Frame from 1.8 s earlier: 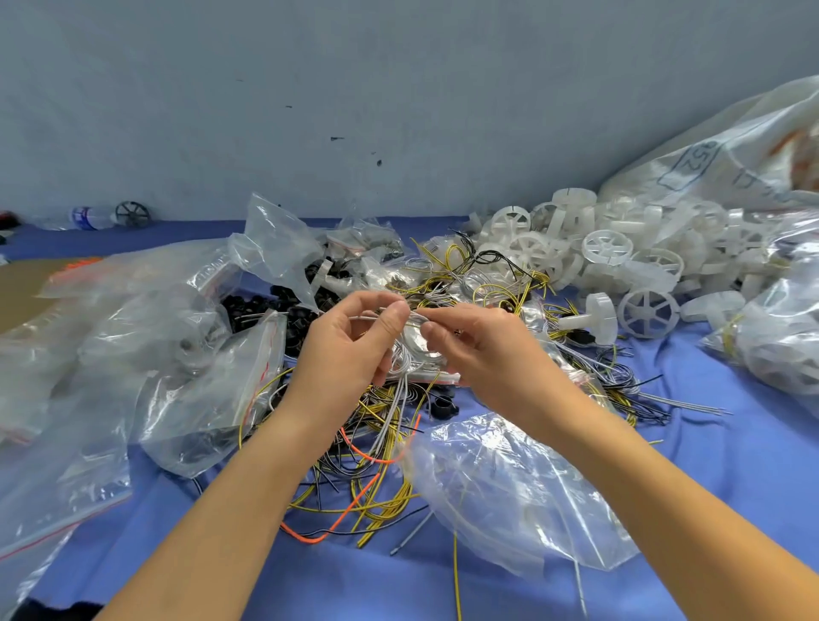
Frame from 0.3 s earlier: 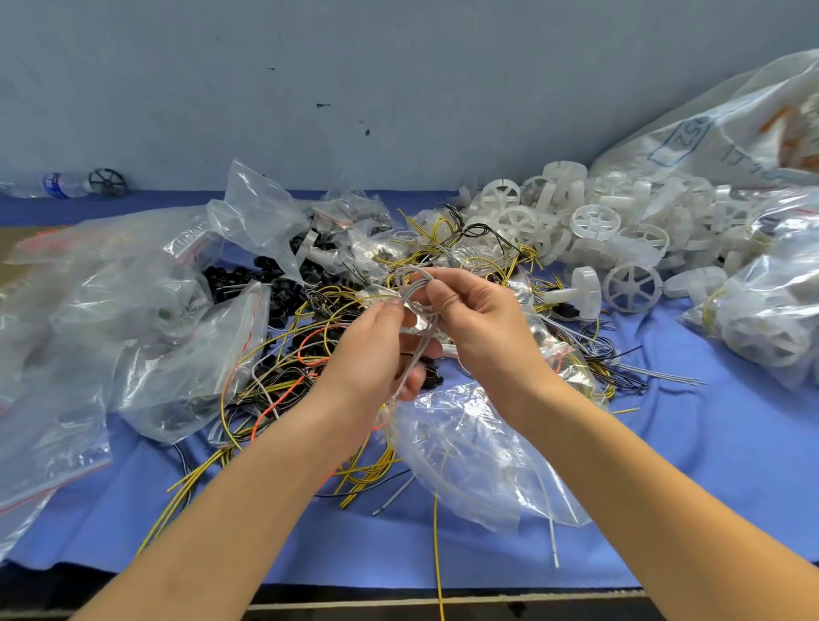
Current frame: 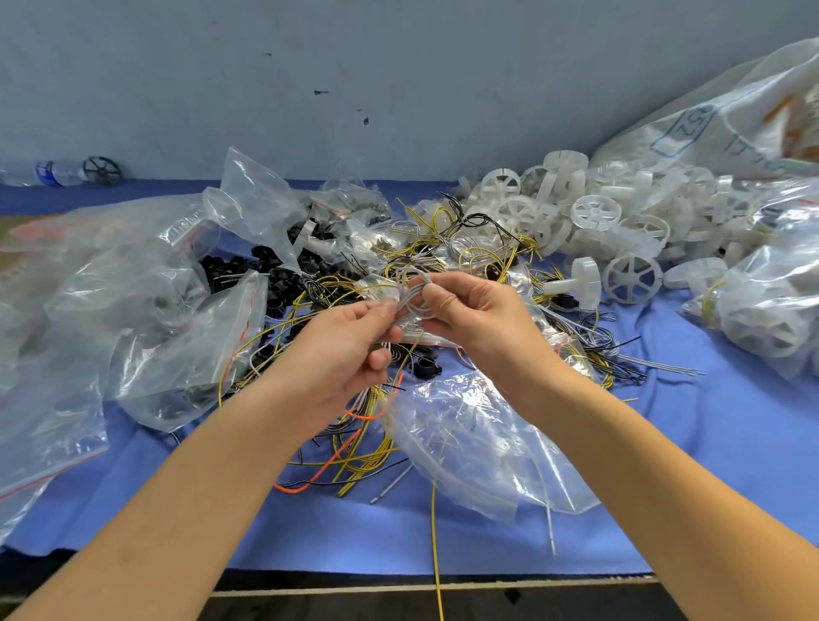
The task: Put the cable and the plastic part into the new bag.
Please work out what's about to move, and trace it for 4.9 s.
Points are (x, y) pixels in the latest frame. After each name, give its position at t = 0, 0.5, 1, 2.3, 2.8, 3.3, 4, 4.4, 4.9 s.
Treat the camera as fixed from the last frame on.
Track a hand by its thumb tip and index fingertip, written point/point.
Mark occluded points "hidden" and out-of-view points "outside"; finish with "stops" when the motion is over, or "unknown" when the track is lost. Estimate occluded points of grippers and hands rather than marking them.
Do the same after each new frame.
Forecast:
large clear zip bag: (484, 444) (471, 456) (478, 399) (461, 422) (494, 419) (468, 415) (438, 415) stops
coiled white cable: (409, 297) (350, 302) hidden (526, 396) (561, 402) (529, 411) (508, 419) stops
left hand: (396, 298)/(409, 309) (334, 305)/(348, 304) (437, 379)/(457, 354) (495, 424)/(504, 390) (539, 397)/(554, 393) (425, 377)/(442, 371) (312, 279)/(335, 293) (334, 269)/(355, 279) (319, 263)/(342, 273)
right hand: (422, 287)/(408, 283) (422, 409)/(418, 393) (440, 313)/(458, 331) (561, 245)/(544, 244) (601, 284)/(588, 276) (511, 319)/(510, 304) (544, 300)/(539, 289) (524, 283)/(519, 279) (481, 274)/(498, 268)

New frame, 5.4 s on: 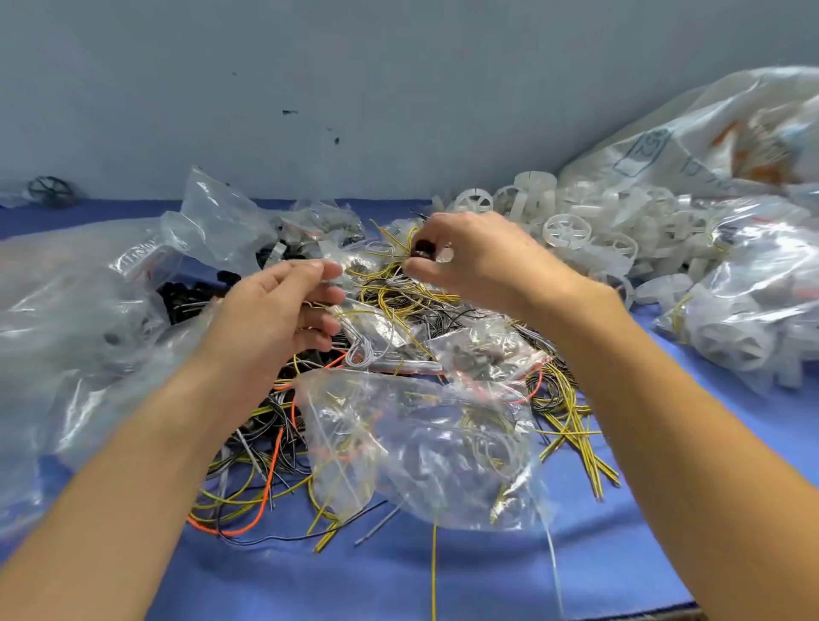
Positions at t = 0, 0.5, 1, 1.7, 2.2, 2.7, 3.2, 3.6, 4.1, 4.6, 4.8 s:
large clear zip bag: (422, 448) (422, 448) (442, 447) (463, 427) (439, 439) (407, 460) (397, 450) (409, 458) (427, 404) stops
coiled white cable: (493, 448) (493, 448) (493, 448) (495, 447) (504, 452) (502, 459) (500, 465) (498, 470) (509, 407) stops
small black plastic cap: (425, 250) (373, 327) (313, 417) (423, 459) (493, 486) (496, 490) (499, 494) (502, 497) (486, 449) stops
left hand: (318, 262)/(342, 270) (277, 309)/(291, 331) (314, 406)/(324, 428) (423, 350)/(427, 351) (441, 408)/(446, 398) (348, 443)/(375, 439) (323, 383)/(336, 418) (351, 384)/(373, 411) (308, 307)/(316, 317) (306, 302)/(322, 303) (308, 298)/(324, 299)
right hand: (408, 263)/(424, 260) (322, 306)/(313, 273) (405, 362)/(390, 386) (429, 309)/(405, 318) (468, 301)/(441, 286) (454, 402)/(447, 397) (461, 389)/(460, 396) (481, 375)/(494, 395) (563, 279)/(576, 278) (551, 309)/(576, 297) (551, 315)/(564, 315)

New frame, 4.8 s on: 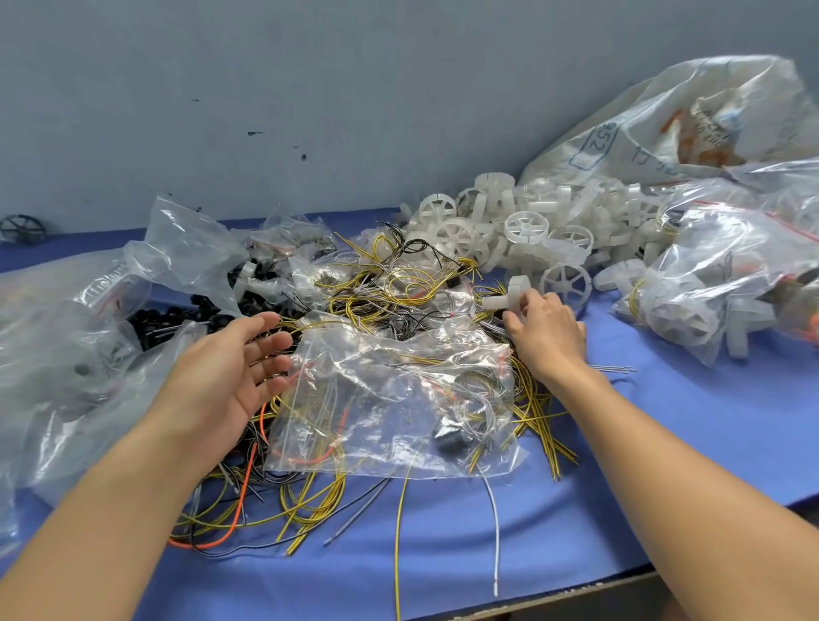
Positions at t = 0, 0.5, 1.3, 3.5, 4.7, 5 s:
large clear zip bag: (397, 403) (397, 403) (382, 426) (399, 432) stops
white plastic spoked wheel with stem: (513, 296) (305, 286) (240, 341) (434, 431) stops
left hand: (266, 315)/(282, 314) (258, 284)/(286, 285) (216, 354)/(224, 351) (414, 455)/(402, 430) (228, 332)/(238, 329) (260, 346)/(277, 343)
right hand: (511, 310)/(525, 308) (317, 326)/(331, 320) (311, 361)/(293, 367) (471, 266)/(450, 252) (547, 283)/(558, 269) (541, 294)/(538, 283)

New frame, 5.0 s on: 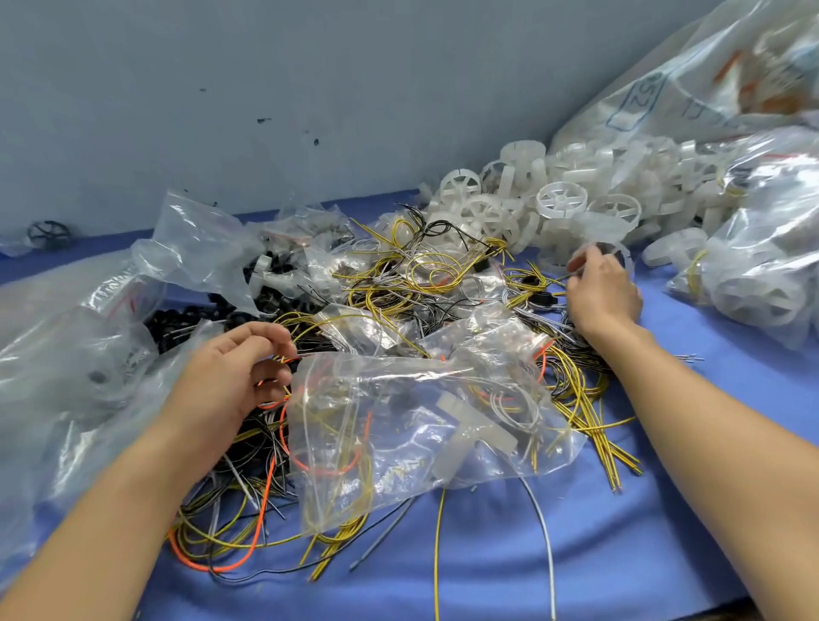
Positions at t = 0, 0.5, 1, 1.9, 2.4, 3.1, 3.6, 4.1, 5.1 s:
large clear zip bag: (429, 433) (429, 433) (429, 433) (411, 434) (411, 436) (427, 440) (439, 459) (442, 438) (433, 433)
white plastic spoked wheel with stem: (471, 431) (471, 431) (471, 431) hidden hidden (492, 426) (508, 438) (514, 425) (504, 429)
white plastic spoked wheel with stem: (599, 228) (590, 222) (274, 307) (310, 418) hidden hidden (445, 443) (462, 410) (451, 410)
left hand: (275, 346)/(291, 343) (272, 328)/(286, 320) (253, 318)/(274, 306) (307, 404)/(340, 424) (343, 424)/(355, 448) (427, 416)/(438, 407) (409, 431)/(425, 430) (436, 394)/(433, 376) (259, 352)/(277, 335)
right hand: (582, 275)/(579, 262) (582, 219)/(566, 208) (280, 318)/(249, 301) (360, 405)/(312, 422) (336, 412)/(324, 424) (438, 321)/(394, 315) (487, 316)/(438, 308) (536, 290)/(506, 275) (556, 309)/(529, 301)

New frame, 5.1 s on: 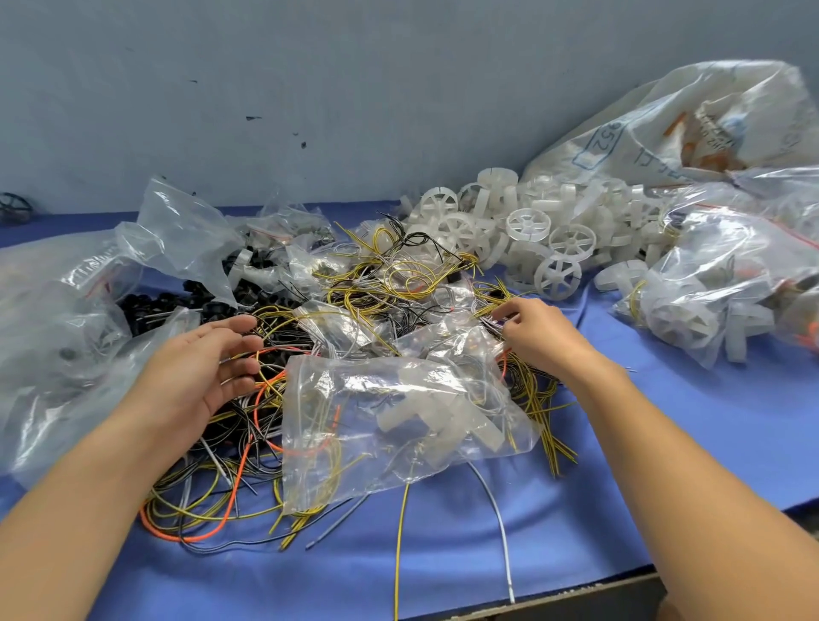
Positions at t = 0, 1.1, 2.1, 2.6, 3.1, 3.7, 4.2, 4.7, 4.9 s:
large clear zip bag: (399, 425) (400, 414) (375, 382) (381, 451) stops
white plastic spoked wheel with stem: (463, 426) (447, 443) (407, 358) (441, 426) stops
white plastic spoked wheel with stem: (416, 407) hidden (385, 376) (390, 411) stops
small zip bag of metal hardware: (454, 342) (454, 342) (454, 342) (454, 342) (450, 337) (441, 316) (366, 315) (326, 332) (324, 348)
left hand: (239, 339)/(258, 324) (427, 441)/(443, 425) (388, 355)/(385, 345) (388, 307)/(398, 295) (426, 337)/(413, 335) (405, 280)/(404, 290) (302, 276)/(315, 283) (283, 288)/(290, 298) (282, 307)/(288, 315)
right hand: (516, 320)/(493, 312) (506, 292)/(500, 271) (446, 372)/(437, 357) (462, 320)/(434, 320) (462, 322)/(455, 301) (449, 289)/(447, 293) (384, 284)/(375, 267) (353, 333)/(356, 301) (355, 360)/(356, 304)

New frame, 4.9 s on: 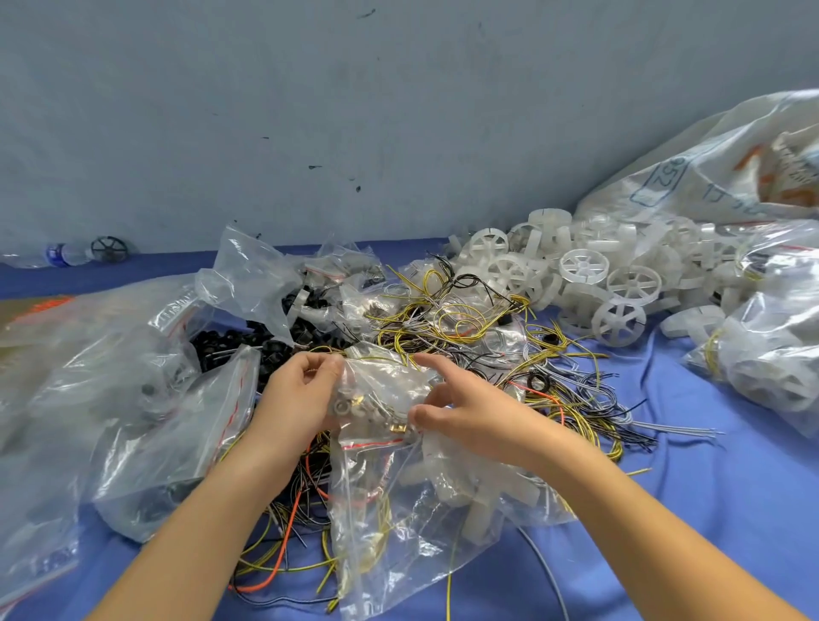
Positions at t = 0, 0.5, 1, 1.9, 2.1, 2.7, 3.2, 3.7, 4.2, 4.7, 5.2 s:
large clear zip bag: (429, 512) (429, 512) (429, 512) (429, 512) (429, 512) (429, 512) (429, 512) (429, 512) (429, 512) (437, 513) (454, 492)
small zip bag of metal hardware: (377, 401) (405, 396) (387, 352) (384, 332) (371, 337) (403, 412) (405, 388) (345, 384) (237, 439) (270, 467) (380, 535)
left hand: (337, 353)/(342, 360) (380, 417)/(382, 389) (352, 334)/(355, 331) (377, 370)/(391, 366) (368, 374)/(377, 370) (383, 385)/(394, 367) (381, 368)/(386, 348) (330, 348)/(355, 344) (273, 367)/(268, 407) (275, 423)/(289, 434) (381, 458)/(391, 468)
right hand: (406, 410)/(407, 351) (427, 372)/(418, 348) (454, 318)/(437, 325) (404, 364)/(396, 357) (414, 366)/(410, 365) (438, 319)/(398, 352) (397, 371)/(389, 343) (361, 352)/(339, 370) (336, 403)/(311, 404) (357, 456)/(343, 483) (365, 430)/(345, 452)

